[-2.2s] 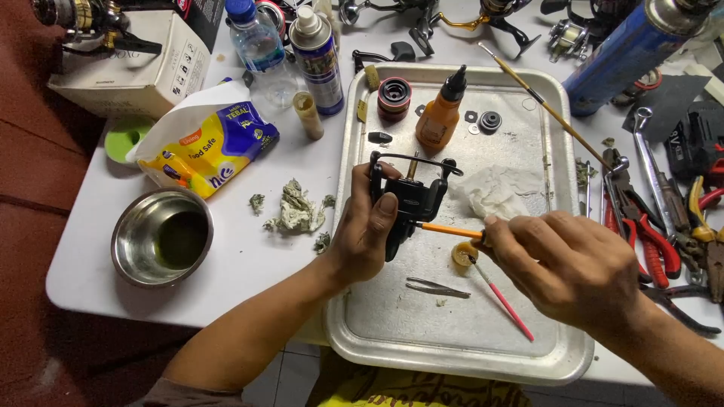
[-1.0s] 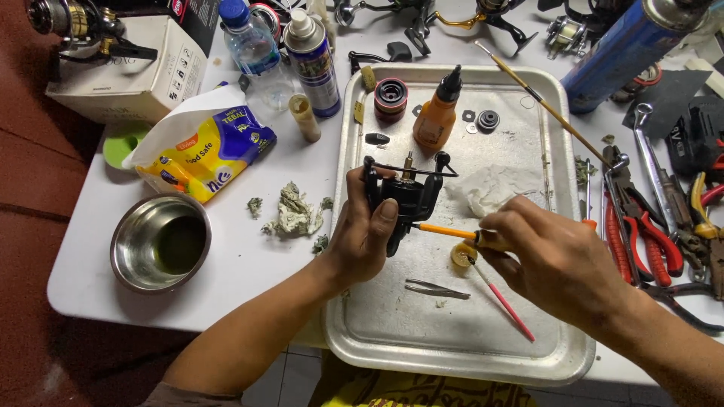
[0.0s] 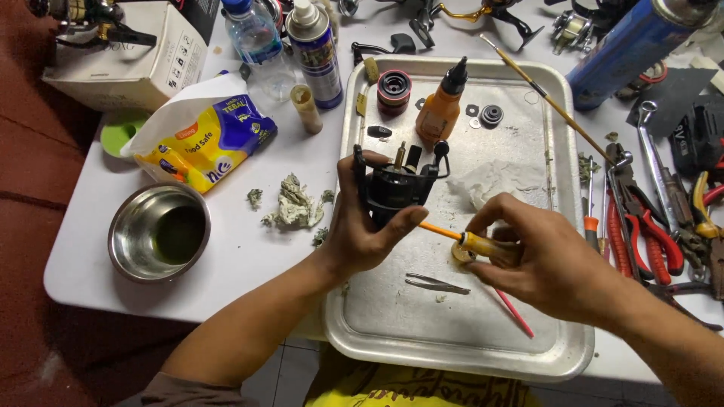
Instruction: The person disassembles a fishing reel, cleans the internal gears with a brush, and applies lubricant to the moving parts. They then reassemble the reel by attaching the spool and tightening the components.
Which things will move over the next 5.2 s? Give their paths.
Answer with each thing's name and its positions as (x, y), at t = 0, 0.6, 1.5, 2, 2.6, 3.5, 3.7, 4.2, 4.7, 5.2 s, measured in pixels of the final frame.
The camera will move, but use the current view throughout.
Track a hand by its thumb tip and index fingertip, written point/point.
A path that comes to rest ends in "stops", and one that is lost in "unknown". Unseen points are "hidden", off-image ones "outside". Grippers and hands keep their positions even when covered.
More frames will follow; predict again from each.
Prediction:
black spinning reel body: (395, 194) (381, 182) (388, 186) (391, 185) (395, 189) (398, 189) (396, 188) (392, 186) (396, 187) (399, 188)
orange and yellow screwdriver: (466, 240) (458, 218) (461, 220) (462, 223) (468, 228) (468, 234) (467, 232) (461, 236) (462, 233) (461, 241)
left hand: (420, 215)/(385, 167) (412, 196)/(373, 157) (363, 164)/(389, 168) (370, 165)/(392, 170) (376, 168)/(397, 177) (383, 180)/(389, 168) (383, 184)/(387, 167) (383, 184)/(382, 167) (382, 186)/(385, 167) (384, 188)/(389, 169)
right hand: (465, 270)/(477, 239) (462, 230)/(470, 216) (481, 238)/(473, 209) (483, 230)/(474, 213) (511, 228)/(479, 223) (477, 260)/(489, 237) (473, 253)/(477, 231) (470, 242)/(467, 240) (475, 230)/(472, 246) (459, 243)/(453, 240)

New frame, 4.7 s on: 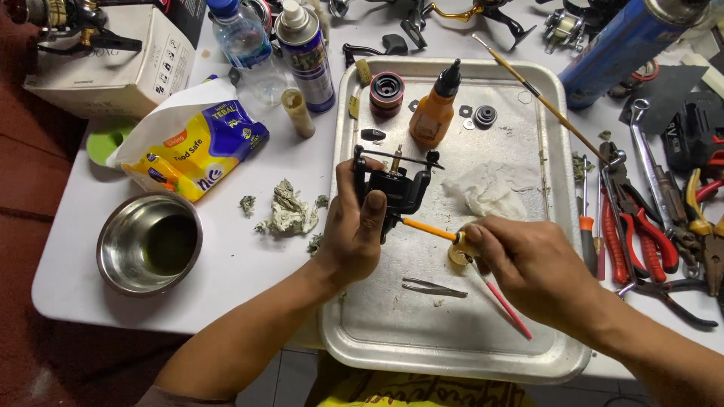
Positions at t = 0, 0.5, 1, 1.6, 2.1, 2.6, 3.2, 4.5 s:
black spinning reel body: (391, 194) (395, 195) (395, 197) (392, 193) (391, 194) (389, 190) (388, 192) (365, 176)
orange and yellow screwdriver: (459, 239) (458, 246) (463, 239) (462, 228) (462, 232) (456, 235) (460, 226) (467, 222)
left hand: (378, 195)/(380, 173) (380, 196)/(385, 175) (379, 199)/(381, 174) (379, 199)/(379, 173) (377, 198)/(377, 173) (373, 194)/(376, 168) (374, 197)/(375, 170) (343, 162)/(364, 155)
right hand: (472, 236)/(469, 251) (456, 248)/(450, 245) (444, 271)/(473, 224) (461, 236)/(461, 224) (456, 242)/(454, 218) (441, 271)/(452, 213) (453, 242)/(471, 229) (471, 238)/(464, 218)

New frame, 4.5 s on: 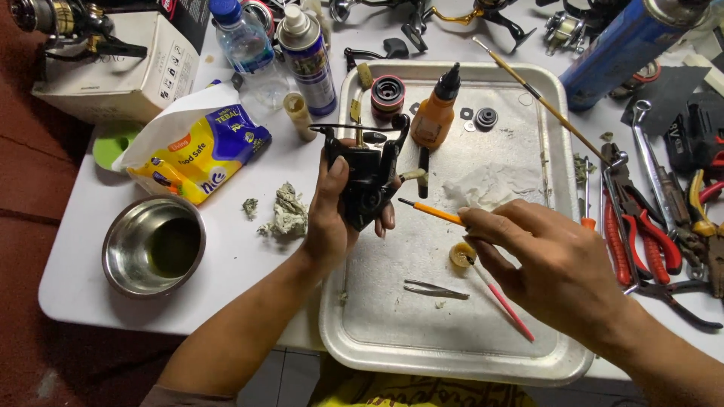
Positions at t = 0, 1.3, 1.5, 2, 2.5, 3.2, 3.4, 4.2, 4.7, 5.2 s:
black spinning reel body: (364, 176) (389, 206) (382, 199) (382, 199) (379, 200) (377, 189) (386, 203) (378, 190) stops
orange and yellow screwdriver: (466, 222) (458, 252) (455, 241) (455, 241) (455, 240) (457, 213) (459, 240) (459, 212) (455, 217) (455, 224)
left hand: (342, 163)/(363, 155) (383, 221)/(376, 181) (374, 204)/(369, 176) (376, 206)/(368, 177) (371, 214)/(363, 176) (376, 191)/(365, 177) (381, 220)/(370, 181) (369, 195)/(373, 173) (356, 188)/(364, 166) (367, 181)/(367, 170)
right hand: (470, 238)/(463, 218) (452, 257)/(457, 278) (444, 274)/(464, 243) (445, 272)/(457, 244) (442, 273)/(450, 242) (453, 212)/(456, 205) (457, 224)/(466, 259) (473, 212)/(460, 201) (459, 225)/(448, 210) (451, 237)/(450, 214)

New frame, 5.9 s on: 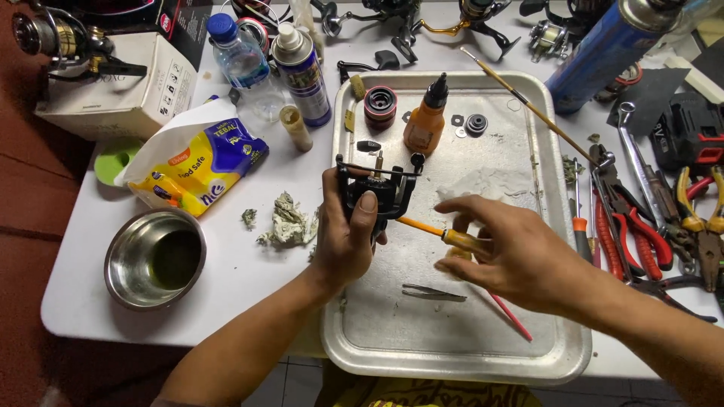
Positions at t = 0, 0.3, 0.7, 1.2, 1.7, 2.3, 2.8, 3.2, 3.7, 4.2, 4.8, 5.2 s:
black spinning reel body: (377, 198) (378, 202) (367, 193) (367, 191) (369, 193) (380, 200) (393, 208) (401, 220) (418, 214) (415, 206) (428, 208) (423, 207)
orange and yellow screwdriver: (447, 235) (448, 240) (446, 222) (447, 222) (448, 231) (452, 236) (489, 175) (501, 181) (523, 174) (516, 177) (536, 176) (536, 175)
left hand: (367, 199)/(368, 175) (368, 207)/(369, 179) (352, 190)/(361, 172) (349, 193)/(360, 174) (355, 198)/(363, 176) (366, 208)/(374, 178) (347, 182)/(405, 163) (382, 218)/(425, 171) (393, 197)/(398, 164) (409, 225)/(405, 164) (361, 206)/(364, 145) (360, 187)/(369, 144)
right hand: (445, 260)/(438, 205) (449, 229)/(457, 264) (455, 229)/(441, 215) (459, 223)/(452, 223) (455, 248)/(454, 227) (450, 251)/(443, 227) (454, 191)/(453, 184) (468, 192)/(464, 187) (493, 185)/(486, 179) (485, 185)/(482, 182) (503, 182)/(500, 177) (503, 184)/(498, 179)

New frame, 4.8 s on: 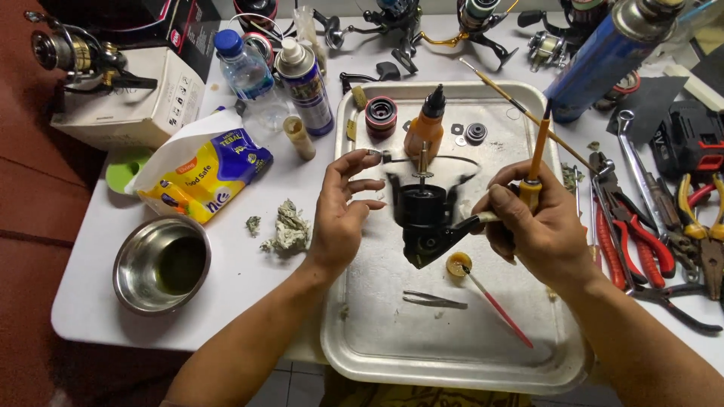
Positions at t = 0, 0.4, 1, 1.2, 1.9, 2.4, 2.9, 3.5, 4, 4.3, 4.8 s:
black spinning reel body: (425, 215) (421, 214) (399, 215) (372, 210) (359, 209) (360, 216) (369, 201) (371, 206) (377, 210) (375, 210) (356, 204)
orange and yellow screwdriver: (531, 183) (530, 182) (510, 176) (510, 192) (452, 236) (450, 242) (457, 232) (440, 243) (441, 249) (441, 249) (429, 257)
left hand: (361, 213)/(363, 153) (359, 195)/(368, 152) (411, 234)/(419, 180) (385, 228)/(389, 166) (364, 225)/(380, 168) (384, 234)/(386, 182) (383, 202)/(394, 174) (364, 189)/(395, 168) (381, 197)/(401, 190) (382, 200)/(402, 191) (336, 170)/(378, 180)
right hand: (499, 190)/(496, 185) (498, 191)/(494, 186) (482, 192)/(492, 168) (499, 209)/(498, 164) (459, 264)/(446, 226) (449, 259)/(435, 229) (456, 255)/(449, 218) (440, 262)/(426, 233) (446, 249)/(421, 238) (451, 254)/(419, 240) (437, 260)/(404, 248)

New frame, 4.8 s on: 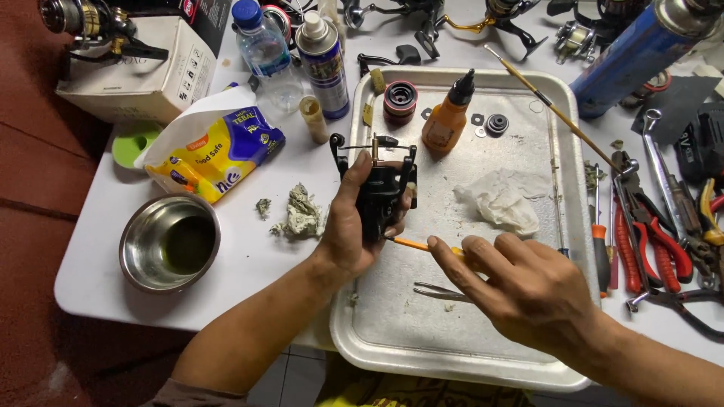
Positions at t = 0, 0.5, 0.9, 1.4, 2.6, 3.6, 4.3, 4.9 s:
black spinning reel body: (379, 192) (379, 194) (385, 202) (384, 200) (341, 140) (335, 137) (345, 144) (306, 128)
orange and yellow screwdriver: (450, 251) (445, 256) (440, 260) (436, 263) (486, 187) (421, 210) stops
small black oval cover: (386, 141) (386, 141) (386, 141) (386, 141) (386, 141) hidden (385, 165) hidden
left hand: (362, 156)/(403, 169) (364, 157)/(402, 174) (376, 168)/(406, 183) (373, 172)/(405, 180) (310, 126)/(365, 131) (306, 127)/(357, 134) (374, 172)/(366, 147) (330, 135)/(333, 122)
right hand: (464, 254)/(429, 240) (456, 260)/(426, 246) (442, 271)/(424, 250) (429, 282)/(422, 256) (482, 198)/(499, 185) (391, 162)/(384, 132) (393, 173)/(391, 154) (396, 166)/(388, 146)

